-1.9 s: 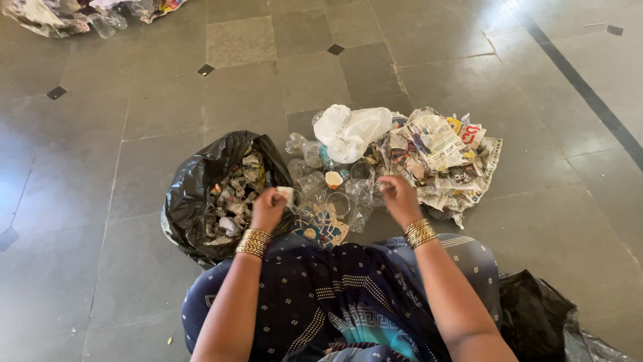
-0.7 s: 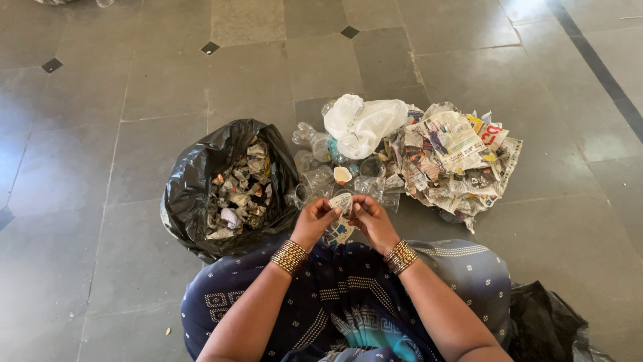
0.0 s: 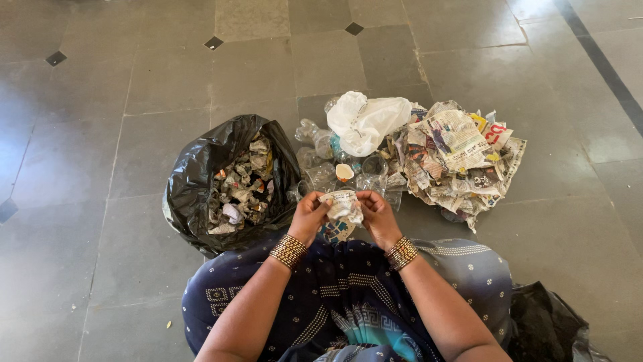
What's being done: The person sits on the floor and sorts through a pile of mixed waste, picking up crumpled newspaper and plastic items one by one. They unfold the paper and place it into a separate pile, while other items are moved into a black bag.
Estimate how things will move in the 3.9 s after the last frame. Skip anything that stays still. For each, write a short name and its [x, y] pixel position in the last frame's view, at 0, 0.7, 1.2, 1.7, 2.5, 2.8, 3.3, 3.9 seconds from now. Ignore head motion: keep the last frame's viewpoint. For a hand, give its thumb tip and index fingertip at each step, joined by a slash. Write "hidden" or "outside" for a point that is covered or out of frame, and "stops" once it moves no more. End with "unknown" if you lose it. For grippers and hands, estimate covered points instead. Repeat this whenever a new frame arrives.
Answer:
newspaper piece with crossword: [343, 205] [345, 197] [339, 193] [336, 190] [321, 197] [321, 198] [320, 197] [316, 192]
left hand: [330, 200]/[332, 200] [336, 206]/[337, 196] [341, 211]/[337, 200] [326, 198]/[323, 199] [293, 183]/[290, 183] [296, 185]/[300, 179] [298, 186]/[297, 167] [291, 185]/[275, 156]
right hand: [357, 203]/[355, 198] [362, 199]/[356, 194] [353, 205]/[351, 188] [350, 209]/[348, 195] [349, 214]/[345, 212] [343, 223]/[339, 210] [350, 209]/[347, 205] [357, 203]/[350, 195]

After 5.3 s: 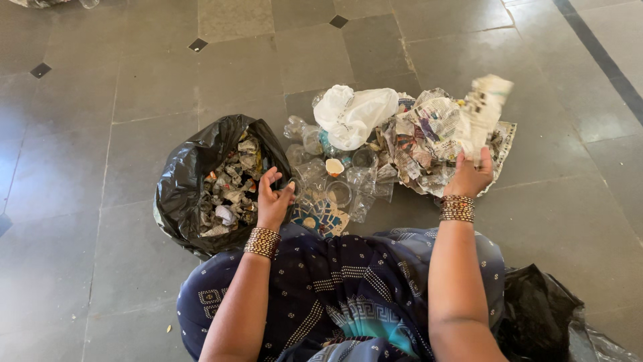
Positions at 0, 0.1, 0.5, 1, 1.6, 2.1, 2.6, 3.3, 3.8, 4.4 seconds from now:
newspaper piece with crossword: [482, 113] [488, 122] [481, 129] stops
small paper scrap: hidden hidden hidden hidden hidden hidden hidden hidden [269, 188] [330, 204]
left hand: [291, 184]/[275, 168] [291, 184]/[276, 169] [292, 186]/[277, 169] [263, 175]/[250, 165] [241, 184]/[236, 184] [261, 194]/[251, 181] [258, 197]/[250, 189] [247, 193]/[242, 189] [269, 188]/[268, 181] [329, 209]/[326, 197]
right hand: [468, 155]/[484, 146] [466, 158]/[485, 149] [454, 158]/[477, 152] [451, 161]/[477, 156] [460, 168]/[484, 157] [399, 168]/[398, 161] [394, 170]/[393, 165] [392, 176]/[389, 172] [366, 186]/[363, 184] [336, 207]/[332, 200]

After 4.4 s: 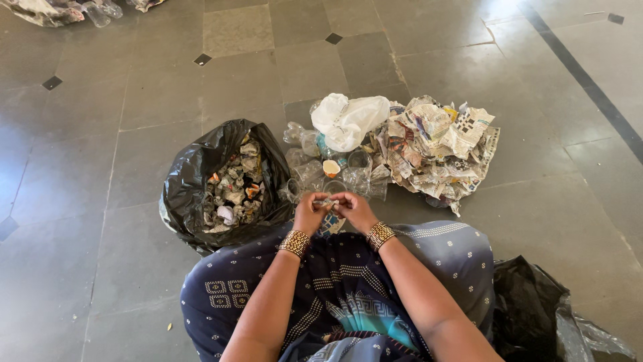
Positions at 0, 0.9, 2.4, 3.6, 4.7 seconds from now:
small paper scrap: [329, 203] [382, 173] hidden hidden hidden
white lined paper sheet: [226, 214] [226, 214] hidden [322, 200] [320, 199]
left hand: [328, 208]/[325, 197] [326, 205]/[325, 202] [251, 219]/[231, 203] [323, 209]/[322, 186] [314, 207]/[311, 196]
right hand: [335, 206]/[331, 200] [385, 176]/[389, 170] [375, 185]/[374, 181] [331, 207]/[330, 188] [330, 206]/[335, 204]

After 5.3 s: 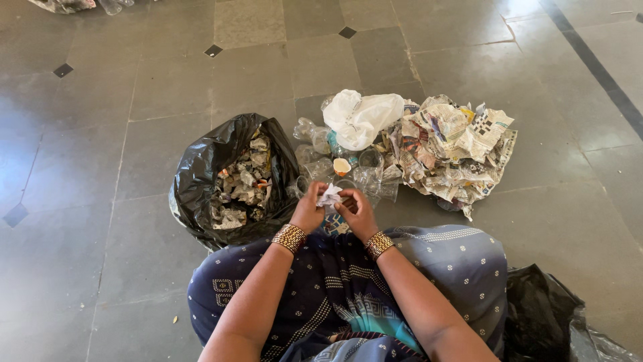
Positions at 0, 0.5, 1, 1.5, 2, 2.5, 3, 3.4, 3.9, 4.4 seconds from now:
left hand: [325, 207]/[326, 186] [340, 207]/[328, 191] [331, 200]/[320, 197] [320, 191]/[309, 192] [321, 192]/[313, 183] [305, 181]/[305, 192] [307, 182]/[304, 195] [305, 181]/[304, 190] [303, 181]/[301, 189] [300, 176]/[298, 189]
right hand: [337, 205]/[341, 195] [340, 203]/[343, 195] [342, 202]/[348, 189] [354, 194]/[352, 194] [347, 194]/[351, 192] [354, 188]/[355, 194] [356, 193]/[350, 194] [337, 199]/[350, 173] [339, 196]/[352, 170] [343, 196]/[349, 170]

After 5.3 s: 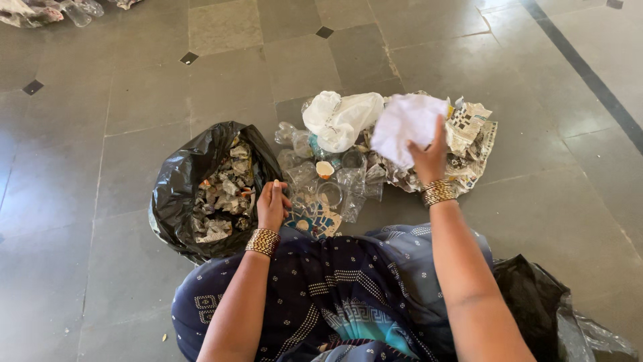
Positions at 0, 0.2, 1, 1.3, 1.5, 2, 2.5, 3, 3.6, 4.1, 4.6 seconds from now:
white lined paper sheet: [407, 127] [417, 132] [416, 140] [417, 140] [417, 141] [411, 141] [416, 146] stops
crumpled beige newspaper scrap: hidden hidden hidden hidden hidden hidden hidden [220, 193] [315, 196] [320, 205] [308, 205]
left hand: [277, 181]/[287, 187] [278, 182]/[288, 188] [247, 176]/[259, 179] [228, 177]/[239, 180] [229, 184]/[230, 191] [247, 212]/[240, 201] [240, 212]/[237, 207] [228, 193]/[221, 193] [310, 193]/[317, 194] [304, 195]/[313, 198] [289, 189]/[297, 196]
right hand: [405, 140]/[442, 111] [425, 148]/[454, 125] [395, 165]/[408, 141] [398, 166]/[413, 144] [402, 164]/[424, 141] [389, 171]/[394, 160] [388, 174]/[391, 164] [386, 175]/[387, 167] [336, 203]/[336, 188] [330, 211]/[331, 195] [325, 217]/[323, 196]

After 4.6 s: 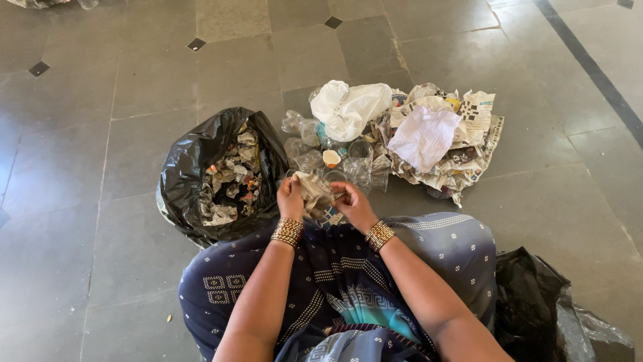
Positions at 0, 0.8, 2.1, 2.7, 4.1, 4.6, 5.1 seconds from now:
crumpled beige newspaper scrap: [313, 191] [310, 202] [323, 194] [333, 197] [449, 131] [441, 134] [434, 137]
left hand: [295, 175]/[303, 182] [292, 179]/[297, 182] [310, 182]/[307, 181] [319, 185]/[312, 184] [321, 186]/[318, 173] stops
right hand: [331, 203]/[329, 183] [322, 215]/[321, 211] [331, 196]/[339, 192] [350, 193]/[342, 186] [451, 142]/[469, 120] [438, 142]/[446, 128] [415, 159]/[431, 138]

